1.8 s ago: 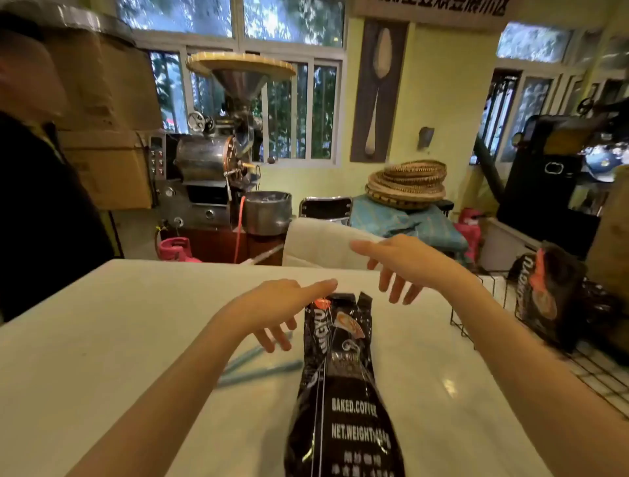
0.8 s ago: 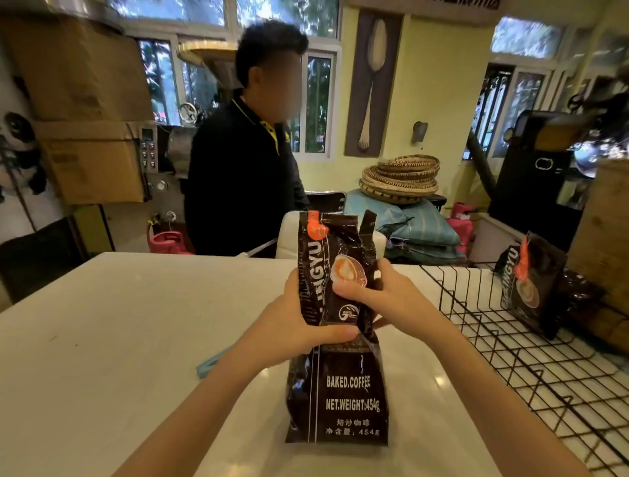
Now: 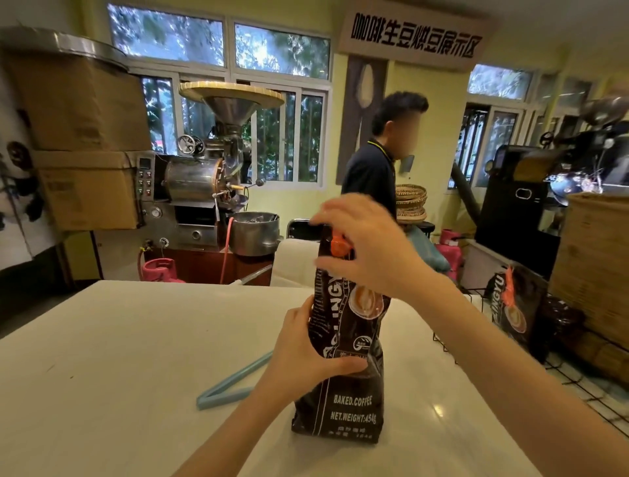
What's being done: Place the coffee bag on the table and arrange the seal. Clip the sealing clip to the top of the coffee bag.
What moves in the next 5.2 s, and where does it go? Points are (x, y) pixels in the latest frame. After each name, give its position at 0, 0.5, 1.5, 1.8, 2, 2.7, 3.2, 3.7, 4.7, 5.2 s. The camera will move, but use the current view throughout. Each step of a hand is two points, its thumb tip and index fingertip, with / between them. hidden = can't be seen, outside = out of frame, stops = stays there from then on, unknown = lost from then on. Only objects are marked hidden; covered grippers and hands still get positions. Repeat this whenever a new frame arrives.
dark brown coffee bag: (346, 339) (354, 346) (350, 336) (349, 335) (350, 335) (350, 328) (351, 327) (338, 324) (329, 322) (329, 323)
left hand: (368, 361)/(327, 291) (320, 328)/(335, 323) (330, 316)/(323, 302) (354, 328)/(333, 304) (356, 332)/(333, 306) (333, 289)/(336, 294) (328, 298)/(337, 297) (311, 290)/(300, 276) (383, 278)/(352, 272) (373, 253)/(342, 267)
right hand: (313, 257)/(311, 217) (332, 265)/(327, 259) (321, 266)/(324, 261) (322, 258)/(325, 256) (326, 259)/(330, 259) (300, 229)/(319, 233) (308, 204)/(319, 232) (345, 214)/(355, 181) (333, 339)/(352, 315) (345, 336)/(354, 337)

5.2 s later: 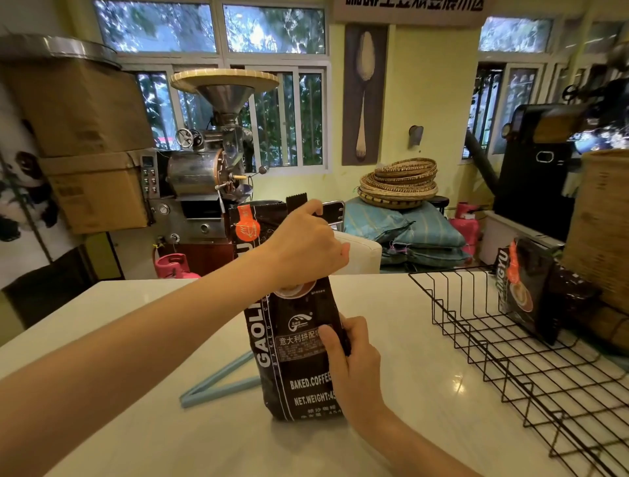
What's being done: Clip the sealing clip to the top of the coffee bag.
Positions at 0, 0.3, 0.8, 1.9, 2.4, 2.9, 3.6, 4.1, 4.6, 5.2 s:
dark brown coffee bag: (297, 318) (302, 319) (303, 321) (301, 319) (298, 318) (311, 317) (310, 316) (308, 319) (302, 321) (299, 320)
left hand: (347, 237)/(317, 254) (365, 233)/(321, 247) (356, 236)/(329, 252) (354, 219)/(317, 241) (357, 217)/(314, 243) (316, 273)/(258, 226) (295, 288)/(291, 280) (268, 253)/(282, 263) (263, 253)/(278, 262) (258, 244)/(262, 272)
right hand: (322, 329)/(329, 329) (345, 303)/(333, 302) (338, 305)/(318, 320) (321, 395)/(340, 326) (323, 391)/(332, 330) (319, 322)/(327, 289) (325, 287)/(321, 271) (326, 265)/(317, 262) (323, 261)/(313, 262) (320, 255)/(313, 262)

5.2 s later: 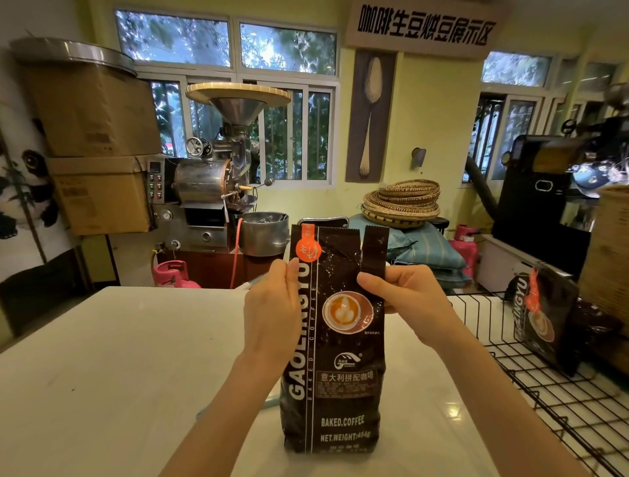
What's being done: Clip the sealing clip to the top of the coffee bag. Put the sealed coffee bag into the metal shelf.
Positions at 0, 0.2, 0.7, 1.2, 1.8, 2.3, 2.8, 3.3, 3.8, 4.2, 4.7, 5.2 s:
dark brown coffee bag: (336, 342) (335, 348) (331, 354) (333, 364) (331, 364) (330, 361) (329, 362) (331, 364) (333, 366) (335, 365) (332, 369) (332, 372)
light blue sealing clip: (267, 402) (267, 402) (267, 402) (267, 402) (267, 402) (267, 402) (242, 389) (307, 289) (348, 285) (350, 287) (347, 291) (363, 294)
left hand: (297, 262)/(300, 291) (295, 264)/(301, 293) (291, 265)/(311, 259) (307, 283)/(311, 281) (304, 282)/(318, 287) (290, 281)/(306, 288) (239, 398)/(232, 394) (287, 285)/(291, 273) (319, 292)/(320, 270) (322, 292)/(320, 270) (313, 291)/(312, 269) (372, 291)/(361, 283)
right hand: (356, 277)/(351, 284) (357, 280)/(350, 286) (361, 283)/(358, 263) (357, 287)/(352, 279) (348, 281)/(346, 281) (342, 279)/(339, 278) (342, 278)/(339, 273) (345, 284)/(342, 278) (378, 259)/(349, 258) (372, 271)/(366, 260) (373, 289)/(363, 290) (374, 293)/(362, 289)

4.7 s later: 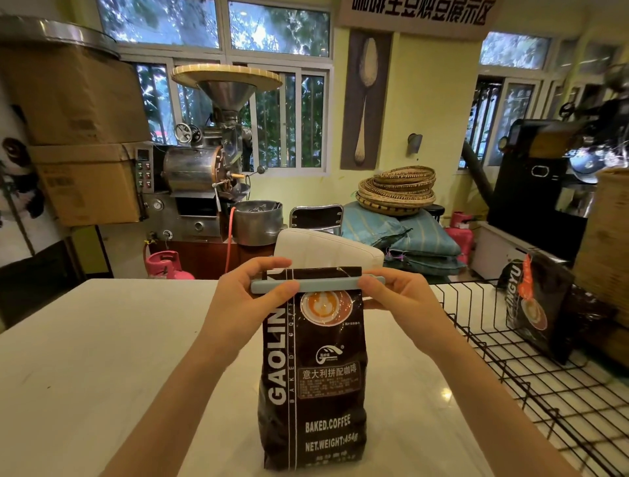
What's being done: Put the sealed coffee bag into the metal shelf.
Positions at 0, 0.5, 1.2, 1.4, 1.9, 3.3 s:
dark brown coffee bag: (314, 364) (314, 367) (316, 364) (318, 361) (581, 248) outside
light blue sealing clip: (317, 284) (333, 287) (322, 293) (329, 293) outside outside
left hand: (294, 282)/(293, 259) (356, 282)/(346, 273) (305, 391)/(279, 314) (305, 377)/(283, 309) (523, 273)/(513, 236) outside
right hand: (359, 279)/(347, 281) (359, 284)/(347, 279) (344, 341)/(358, 284) (340, 379)/(350, 333) (618, 292)/outside outside

